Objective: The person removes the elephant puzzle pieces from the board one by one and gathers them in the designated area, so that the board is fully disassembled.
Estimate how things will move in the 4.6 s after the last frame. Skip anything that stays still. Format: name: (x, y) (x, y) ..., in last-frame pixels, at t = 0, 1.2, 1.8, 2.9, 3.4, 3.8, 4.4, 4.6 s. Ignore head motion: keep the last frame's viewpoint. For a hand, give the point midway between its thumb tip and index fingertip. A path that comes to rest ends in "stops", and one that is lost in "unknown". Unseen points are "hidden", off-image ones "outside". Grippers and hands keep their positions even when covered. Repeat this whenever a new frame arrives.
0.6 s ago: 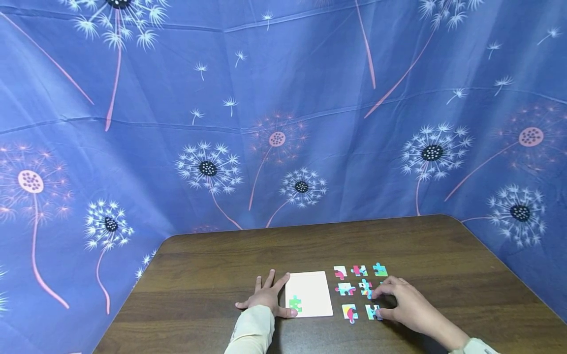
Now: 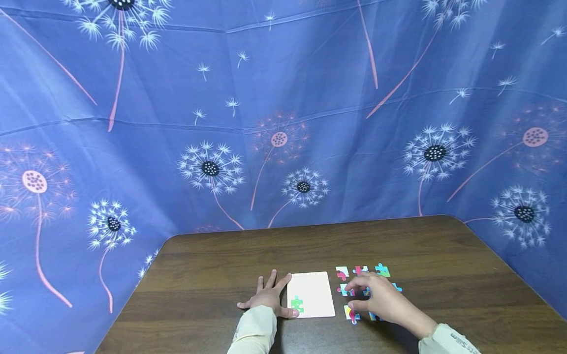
green puzzle piece: (297, 304) (297, 304) (298, 304) (305, 301) (305, 300) (308, 297) (324, 296) (332, 296)
right hand: (353, 304) (314, 309) (306, 311) (315, 307) (315, 306) (318, 305) (334, 304) (341, 305)

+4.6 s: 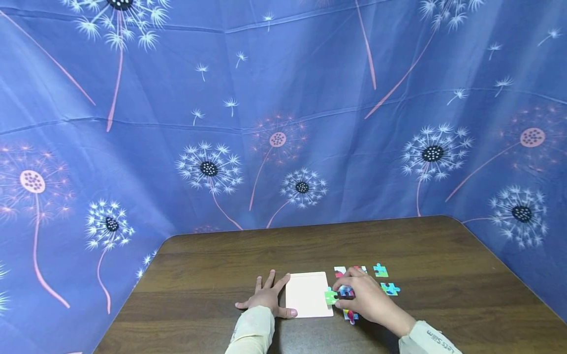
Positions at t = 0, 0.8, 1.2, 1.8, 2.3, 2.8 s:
green puzzle piece: (330, 296) (363, 294) (379, 294) (393, 305) (398, 310) (398, 313)
right hand: (340, 305) (373, 302) (391, 302) (406, 312) (410, 317) unknown

